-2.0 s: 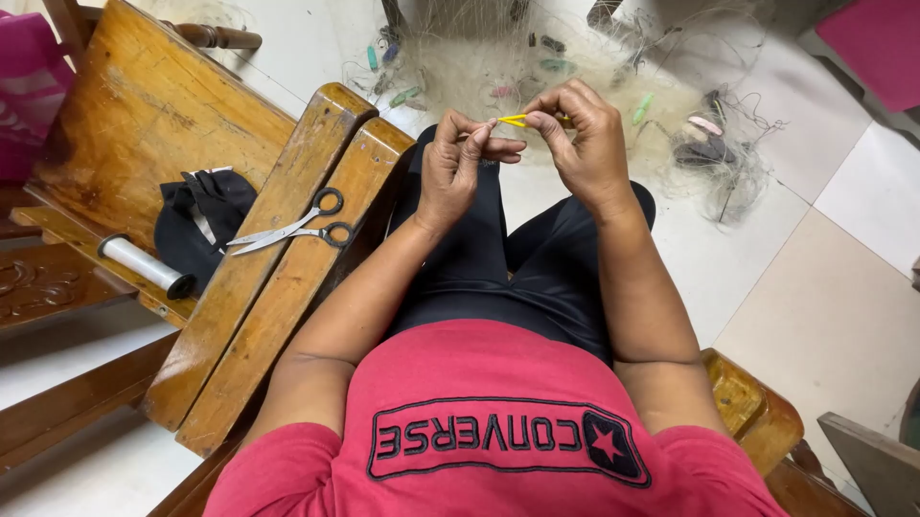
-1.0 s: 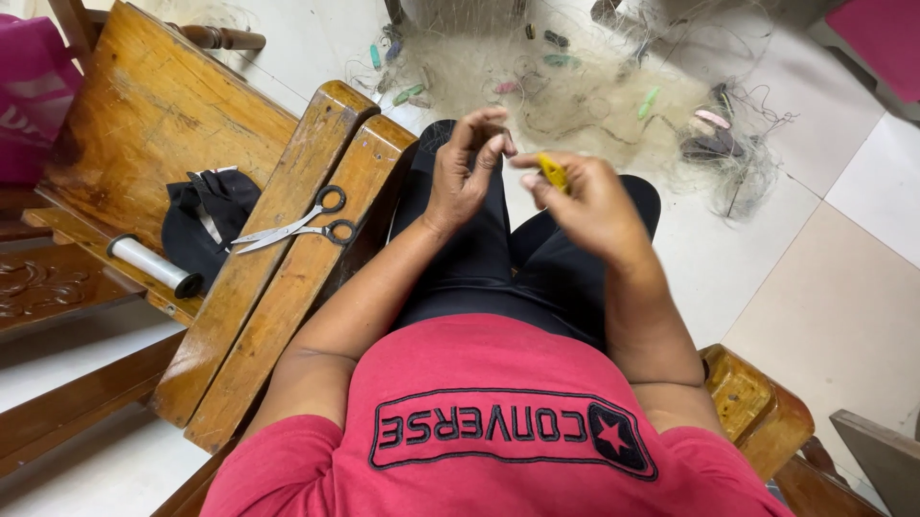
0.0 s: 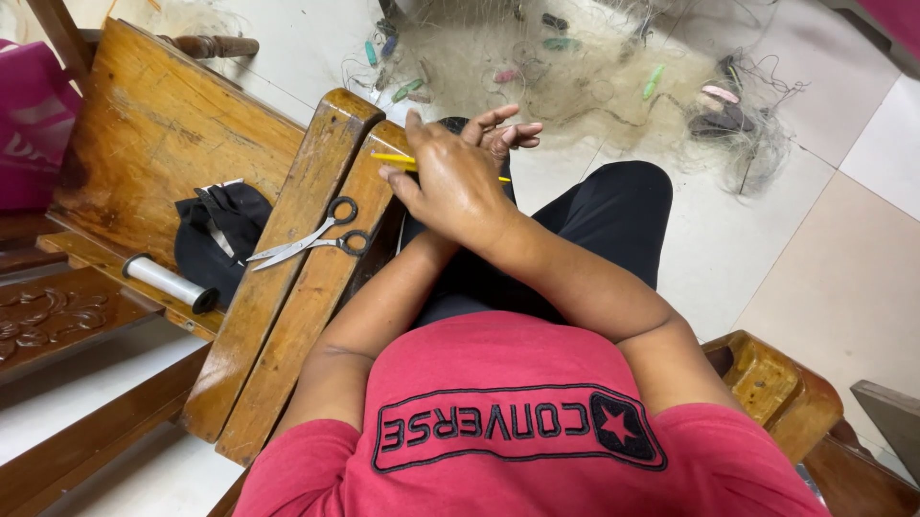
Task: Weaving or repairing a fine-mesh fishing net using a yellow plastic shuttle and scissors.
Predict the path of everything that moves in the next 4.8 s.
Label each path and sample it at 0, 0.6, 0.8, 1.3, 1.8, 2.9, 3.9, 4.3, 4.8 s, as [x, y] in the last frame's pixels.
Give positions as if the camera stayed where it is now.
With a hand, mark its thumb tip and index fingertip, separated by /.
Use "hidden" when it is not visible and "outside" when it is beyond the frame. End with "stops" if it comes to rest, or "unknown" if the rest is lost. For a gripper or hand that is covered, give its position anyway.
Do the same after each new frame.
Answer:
yellow plastic netting shuttle: [414, 164] [415, 225] [429, 233] [442, 247] [472, 250] [505, 238] [572, 72] [563, 54] [513, 66]
fine-mesh fishing net: [561, 78] [540, 76] [544, 75] [552, 71] [555, 73] [561, 68] [528, 49] [506, 42] [478, 43]
left hand: [497, 129]/[514, 106] [492, 128]/[512, 124] [478, 117]/[477, 101] [496, 111]/[488, 98] [516, 121]/[507, 87] [480, 82]/[500, 100] [464, 81]/[491, 101] [462, 81]/[489, 101] [434, 76]/[466, 91]
right hand: [383, 173]/[413, 109] [388, 240]/[406, 175] [406, 249]/[413, 187] [415, 259]/[401, 190] [424, 251]/[415, 177] [467, 205]/[457, 200] [506, 48]/[509, 25] [495, 39]/[495, 5] [462, 66]/[459, 71]

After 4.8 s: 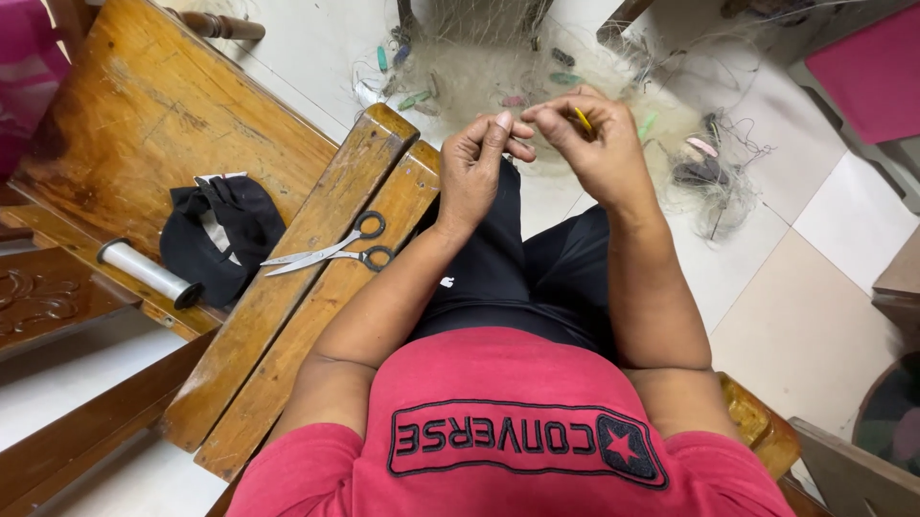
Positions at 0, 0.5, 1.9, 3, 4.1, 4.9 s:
yellow plastic netting shuttle: [584, 121] [586, 130] [613, 248] [587, 131] [532, 265] [495, 31]
fine-mesh fishing net: [553, 93] [571, 92] [577, 102] [559, 98] [560, 100] [548, 98]
left hand: [506, 117]/[529, 134] [516, 117]/[540, 143] [559, 160]/[557, 128] [523, 145]/[523, 149] [512, 141]/[521, 119] [512, 142]/[517, 150]
right hand: [537, 113]/[527, 115] [544, 118]/[547, 134] [559, 223]/[550, 229] [544, 120]/[546, 138] [482, 232]/[464, 238] [470, 54]/[465, 77]

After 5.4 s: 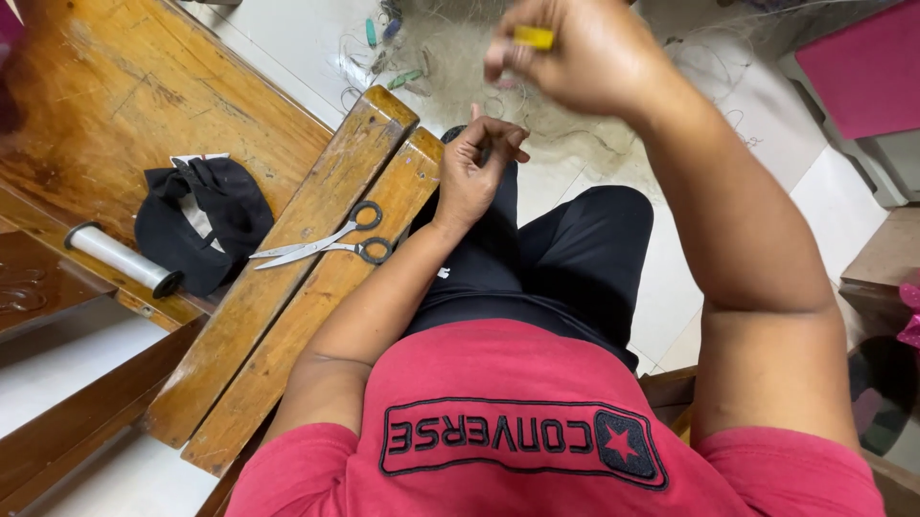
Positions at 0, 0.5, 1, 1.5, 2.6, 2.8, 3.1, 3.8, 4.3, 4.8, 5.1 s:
yellow plastic netting shuttle: [535, 37] [611, 61] [628, 88] [605, 94] [565, 140] [572, 134] [580, 130] [640, 157] [676, 97] [303, 211] [339, 228]
fine-mesh fishing net: [553, 93] [552, 85] [548, 84] [542, 85] [558, 74] [561, 73] [564, 74] [564, 75] [561, 81] [578, 32] [548, 42]
left hand: [520, 137]/[522, 141] [508, 117]/[532, 140] [498, 112]/[530, 142] [487, 109]/[516, 142] [499, 103]/[510, 144] [503, 111]/[516, 148] [501, 109]/[528, 131] [534, 133]/[547, 118] [539, 147]/[551, 118] [542, 140]/[523, 139] [513, 129]/[502, 110]
right hand: [490, 50]/[495, 76] [512, 113]/[537, 18] [590, 61]/[565, 34] [571, 64]/[542, 48] [535, 117]/[532, 129] [533, 117]/[535, 129] [536, 116]/[539, 124] [605, 116]/[592, 123] [599, 111]/[577, 94] [331, 190]/[290, 214] [343, 235]/[336, 239]

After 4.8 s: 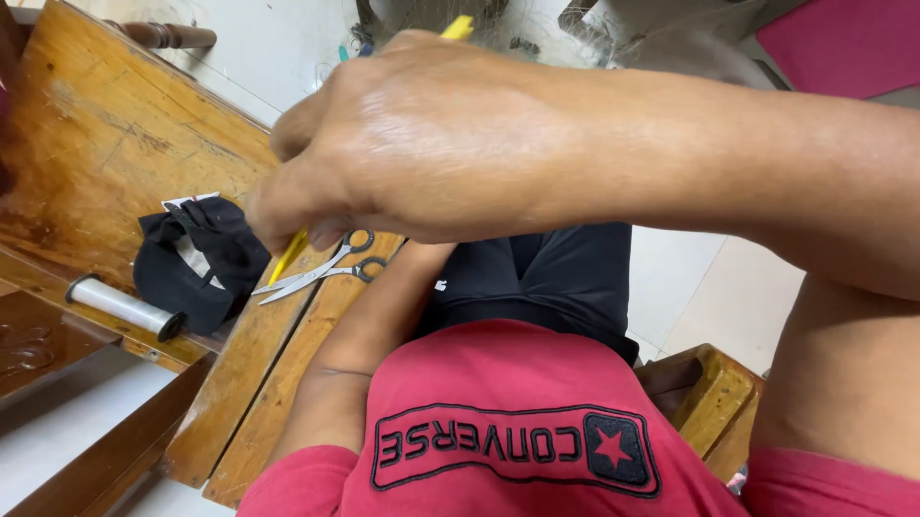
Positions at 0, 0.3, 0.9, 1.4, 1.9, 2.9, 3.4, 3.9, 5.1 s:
yellow plastic netting shuttle: [295, 247] [330, 258] [546, 93] [554, 131] [568, 124] [610, 94] hidden hidden [564, 108]
fine-mesh fishing net: [539, 43] [512, 55] [500, 80] [534, 84] [560, 86] [554, 92] hidden hidden [548, 85]
left hand: [518, 147]/[500, 148] [489, 140]/[476, 123] [504, 143]/[510, 132] [516, 145]/[517, 129] [520, 153]/[521, 149] [507, 155]/[521, 136] [509, 153]/[499, 160] [490, 178]/[494, 173] [490, 125]/[519, 146]
right hand: [319, 225]/[283, 251] [335, 264]/[328, 268] [518, 119]/[521, 120] [529, 120]/[530, 130] [539, 113]/[544, 126] [600, 112]/[590, 97] unknown

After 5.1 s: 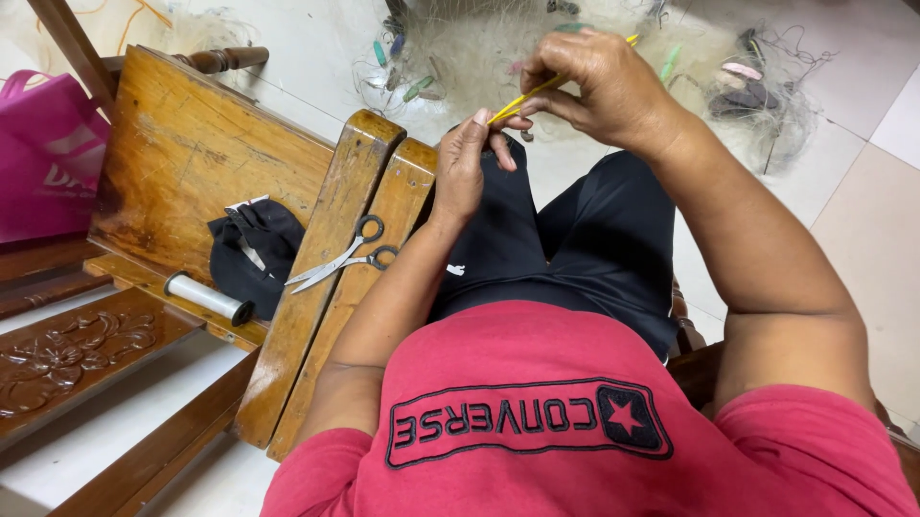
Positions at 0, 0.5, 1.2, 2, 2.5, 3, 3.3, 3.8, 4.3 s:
yellow plastic netting shuttle: [553, 85] [512, 131] [572, 224] [607, 286] [579, 258] [587, 108] [493, 102] [487, 135] [510, 97]
fine-mesh fishing net: [539, 60] [572, 61] [571, 68] [580, 66] [575, 66] [544, 78] [531, 88] [527, 95] [537, 90]
left hand: [479, 113]/[517, 129] [490, 113]/[525, 128] [485, 109]/[529, 121] [510, 108]/[526, 124] [503, 156]/[497, 157] [465, 164]/[472, 167] [454, 168]/[457, 171] stops
right hand: [514, 102]/[532, 83] [492, 157]/[484, 164] [549, 227]/[533, 221] [549, 260]/[548, 258] [521, 267]/[513, 270] [535, 107]/[516, 102] [480, 74]/[492, 98] [479, 123]/[488, 122] [461, 145]/[469, 145]

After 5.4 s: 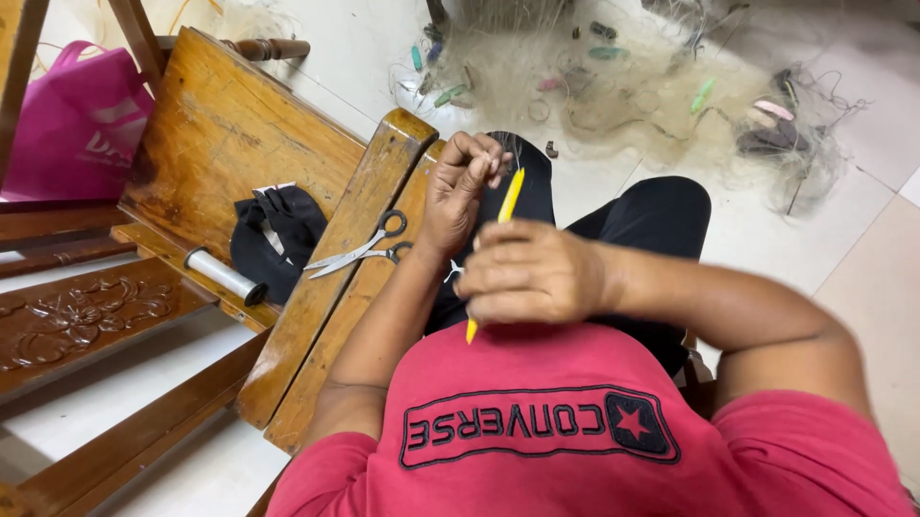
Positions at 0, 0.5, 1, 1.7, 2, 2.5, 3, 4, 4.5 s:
yellow plastic netting shuttle: [496, 247] [591, 235] [574, 306] [615, 305] [636, 287] [656, 287] [656, 288] [673, 285] [690, 274]
fine-mesh fishing net: [597, 89] [609, 118] [609, 128] [607, 133] [602, 143] [579, 162] [574, 164] [560, 192] [538, 207]
left hand: [483, 159]/[480, 160] [521, 186]/[525, 159] [528, 187]/[519, 140] [525, 133]/[528, 95] [462, 156]/[460, 123] [483, 198]/[479, 194] [494, 194]/[483, 164] [449, 217]/[459, 216] [463, 239]/[449, 219]
right hand: [478, 318]/[473, 308] [558, 209]/[555, 181] [537, 275]/[530, 276] [580, 272]/[570, 269] [604, 253]/[593, 251] [622, 251]/[613, 247] [626, 251]/[615, 248] [641, 243]/[631, 239] [660, 232]/[647, 228]

